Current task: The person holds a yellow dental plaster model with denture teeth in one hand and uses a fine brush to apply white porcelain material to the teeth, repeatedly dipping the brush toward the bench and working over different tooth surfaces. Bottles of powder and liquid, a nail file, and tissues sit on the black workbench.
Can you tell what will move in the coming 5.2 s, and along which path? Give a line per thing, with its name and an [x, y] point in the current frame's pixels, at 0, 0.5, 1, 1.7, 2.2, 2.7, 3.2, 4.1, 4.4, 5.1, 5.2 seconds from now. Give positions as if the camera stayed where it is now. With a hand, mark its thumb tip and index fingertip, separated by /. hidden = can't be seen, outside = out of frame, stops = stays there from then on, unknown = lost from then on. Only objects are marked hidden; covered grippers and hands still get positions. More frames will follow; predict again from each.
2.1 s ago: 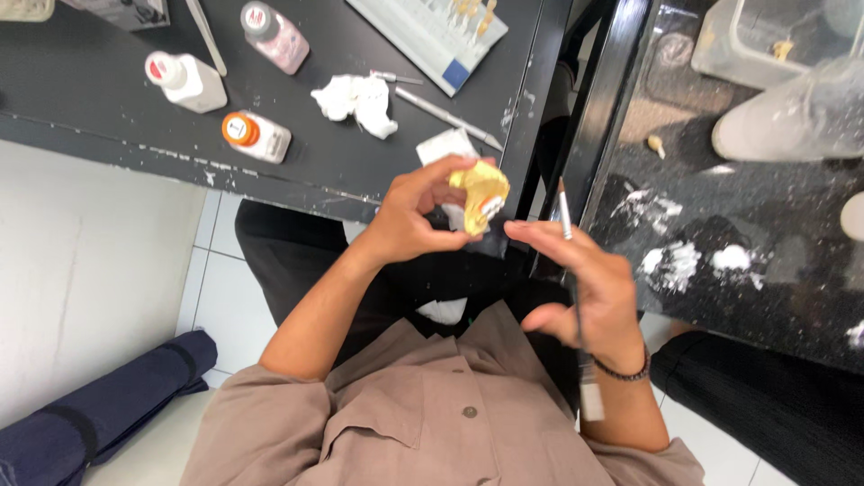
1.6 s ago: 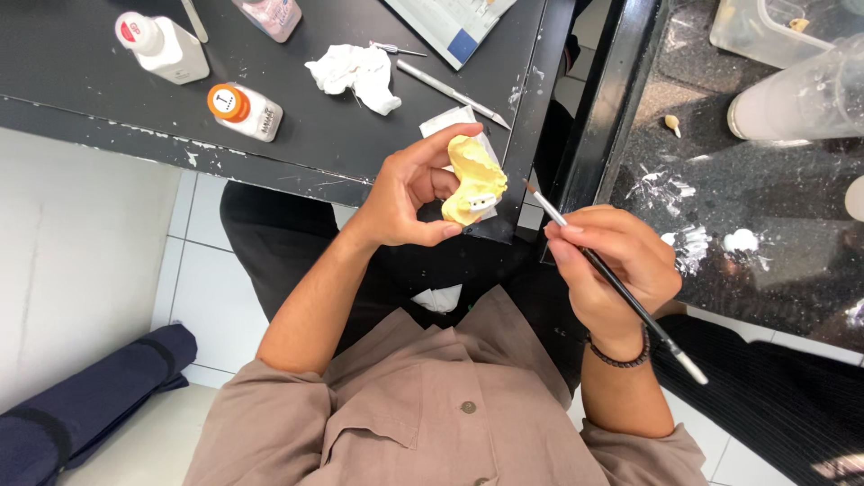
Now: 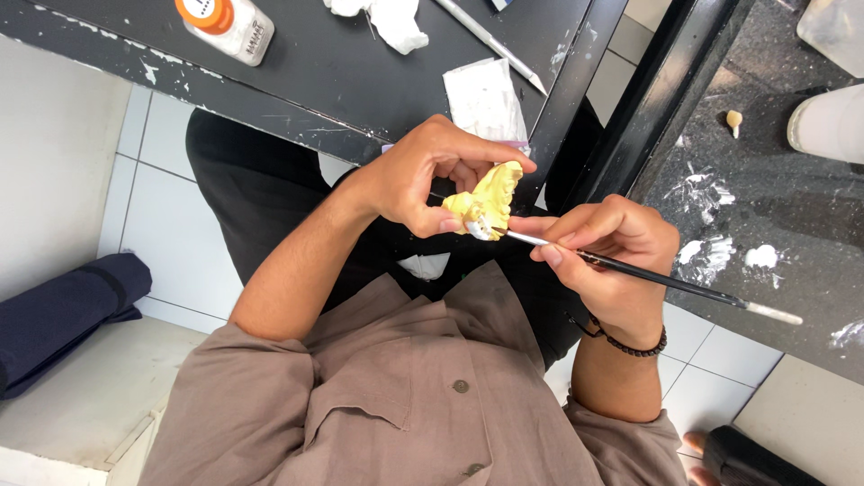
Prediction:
yellow dental plaster model: [489, 203] [489, 203] [489, 203] [490, 203] [490, 201] [490, 202] [490, 202] [489, 203] [506, 171] [511, 177] [512, 177]
fine black-handled brush: [645, 275] [647, 275] [647, 276] [649, 277] [649, 277] [650, 277] [649, 277] [655, 275] [643, 250] [642, 282] [643, 285]
left hand: [453, 224]/[525, 167] [451, 225]/[529, 167] [453, 224]/[527, 169] [455, 225]/[526, 169] [458, 223]/[527, 167] [457, 224]/[527, 168] [455, 226]/[527, 169] [455, 227]/[527, 164] [477, 223]/[521, 120] [484, 217]/[532, 154] [484, 217]/[533, 154]
right hand: [546, 242]/[575, 248] [547, 240]/[573, 248] [546, 244]/[571, 249] [546, 245]/[571, 250] [545, 245]/[570, 250] [545, 244]/[570, 251] [545, 246]/[570, 251] [558, 237]/[581, 245] [584, 206]/[594, 203] [559, 212]/[584, 224] [557, 212]/[583, 224]

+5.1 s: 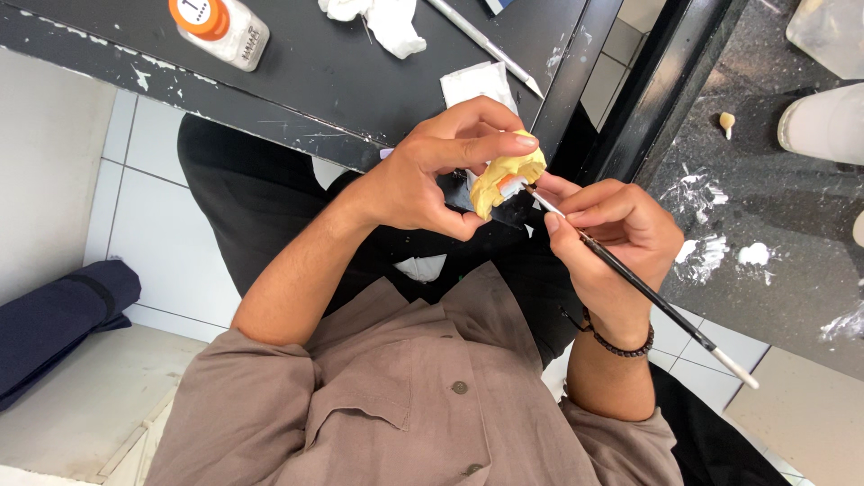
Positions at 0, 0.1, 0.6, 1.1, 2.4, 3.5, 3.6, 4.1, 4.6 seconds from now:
yellow dental plaster model: [506, 180] [507, 179] [507, 179] [508, 179] [505, 177] [512, 171] [510, 172] [505, 170] [494, 154]
fine black-handled brush: [635, 281] [636, 283] [629, 283] [630, 285] [612, 289] [629, 286] [621, 283] [612, 304] [651, 280]
left hand: [480, 219]/[527, 157] [479, 219]/[528, 157] [482, 216]/[529, 157] [480, 218]/[528, 158] [483, 217]/[530, 161] [483, 223]/[519, 114] [482, 224]/[516, 116] [479, 219]/[509, 117] [500, 217]/[479, 106]
right hand: [553, 213]/[578, 225] [552, 213]/[577, 225] [548, 213]/[573, 224] [553, 210]/[576, 221] [539, 213]/[563, 225] [569, 207]/[585, 212] [564, 213]/[579, 217] [546, 227]/[564, 234] [612, 210]/[613, 200]

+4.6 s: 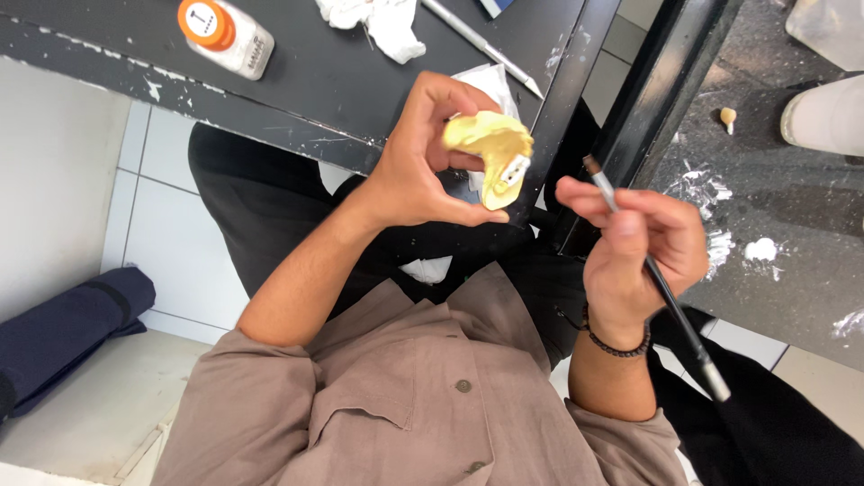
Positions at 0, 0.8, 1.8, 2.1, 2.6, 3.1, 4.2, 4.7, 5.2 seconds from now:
yellow dental plaster model: [495, 153] [516, 300] [513, 389] [506, 379] [503, 369] [501, 374] [402, 276] [371, 273] [391, 287]
fine black-handled brush: [656, 275] [625, 359] outside outside outside outside outside [482, 185] [583, 274]
left hand: [503, 215]/[479, 105] [498, 383]/[492, 237] [511, 419]/[510, 386] [505, 405]/[503, 375] [500, 397]/[501, 368] [501, 403]/[500, 369] [405, 337]/[404, 228] [361, 334]/[377, 228] [391, 341]/[389, 241]
right hand: [615, 206]/[616, 196] [559, 294]/[579, 266] [582, 431]/[602, 449] [566, 425]/[593, 453] [557, 420]/[582, 452] [568, 413]/[590, 436] [846, 145]/[841, 154] [474, 175]/[473, 155] [529, 227]/[550, 224]

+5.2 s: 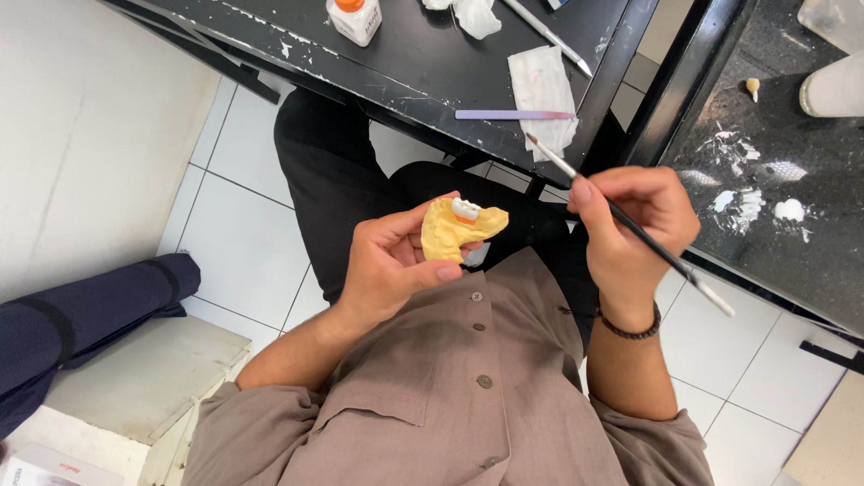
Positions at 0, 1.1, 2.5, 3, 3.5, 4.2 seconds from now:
yellow dental plaster model: [458, 227] [507, 282] [513, 282] stops
fine black-handled brush: [629, 224] [628, 379] [634, 386] [646, 386] [660, 390] [658, 392]
left hand: [456, 270]/[457, 191] [520, 326]/[501, 255] [523, 323]/[512, 263] [523, 320]/[516, 268] [521, 309]/[520, 271] [520, 310]/[519, 273]
right hand: [581, 182]/[600, 180] [578, 327]/[592, 325] [569, 319]/[589, 331] [583, 323]/[602, 332] [585, 323]/[606, 338] [579, 324]/[602, 340]

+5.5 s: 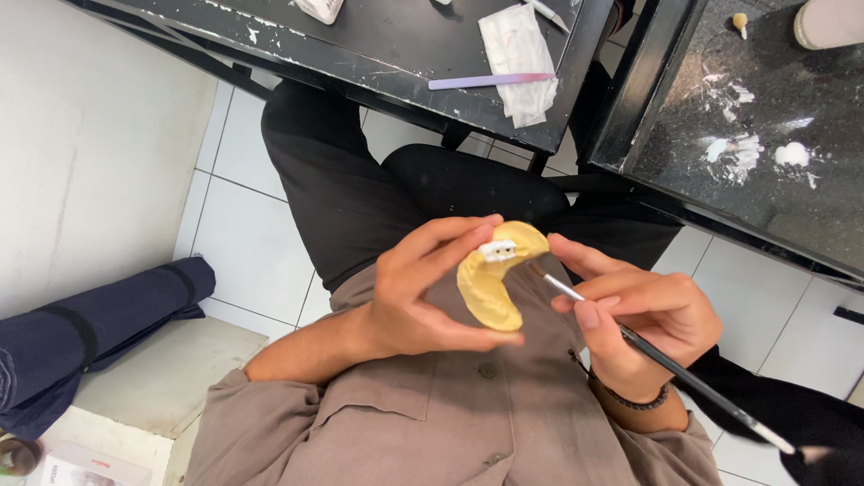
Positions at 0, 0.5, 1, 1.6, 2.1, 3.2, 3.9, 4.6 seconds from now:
yellow dental plaster model: [494, 267] [488, 254] [486, 270] [488, 275] [496, 259] [501, 270] [504, 271] [521, 279]
fine black-handled brush: [660, 358] [631, 333] [633, 321] [634, 322] [619, 344] [569, 354] [570, 351] [659, 346]
left hand: [509, 324]/[489, 229] [499, 310]/[482, 195] [498, 320]/[491, 198] [502, 325]/[494, 201] [513, 340]/[479, 205] [511, 353]/[491, 221] [516, 351]/[494, 221] [526, 350]/[513, 241]
right hand: [585, 294]/[609, 295] [565, 271]/[580, 269] [567, 272]/[583, 275] [565, 275]/[580, 277] [568, 293]/[592, 289] [525, 314]/[545, 306] [519, 319]/[555, 307] [618, 323]/[641, 311]

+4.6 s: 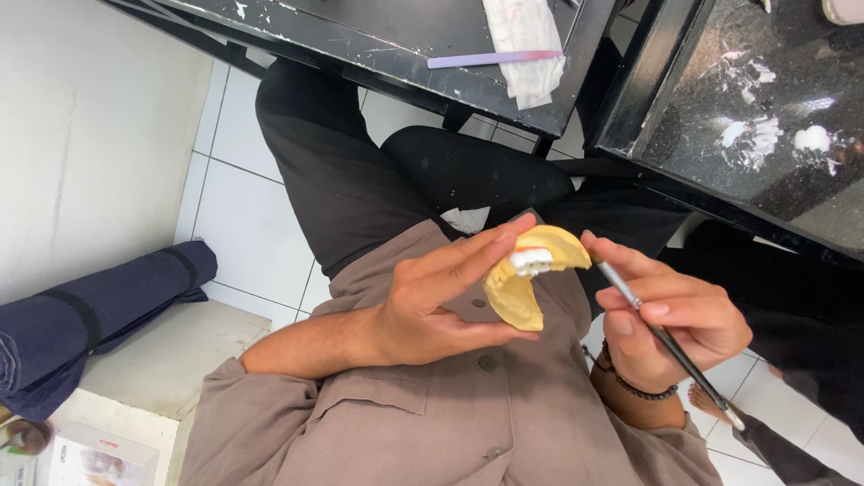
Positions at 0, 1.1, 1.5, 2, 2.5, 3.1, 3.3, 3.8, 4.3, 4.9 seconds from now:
fine black-handled brush: [666, 339] [633, 368] [635, 370] [622, 353] [587, 350] [589, 352] [589, 352] [592, 353] [648, 353] [638, 358]
left hand: [528, 340]/[516, 230] [515, 306]/[516, 243] [520, 310]/[517, 243] [510, 351]/[504, 211] [514, 338]/[502, 200] [515, 338]/[500, 199] [516, 339]/[503, 199] [514, 338]/[499, 199] [522, 326]/[501, 206] [521, 306]/[508, 212]
right hand: [623, 314]/[648, 303] [585, 319]/[606, 320] [589, 319]/[607, 323] [571, 312]/[601, 304] [530, 295]/[559, 293] [530, 300]/[561, 295] [528, 301]/[561, 294] [537, 295]/[563, 295] [588, 296]/[604, 292] [581, 292]/[596, 291]

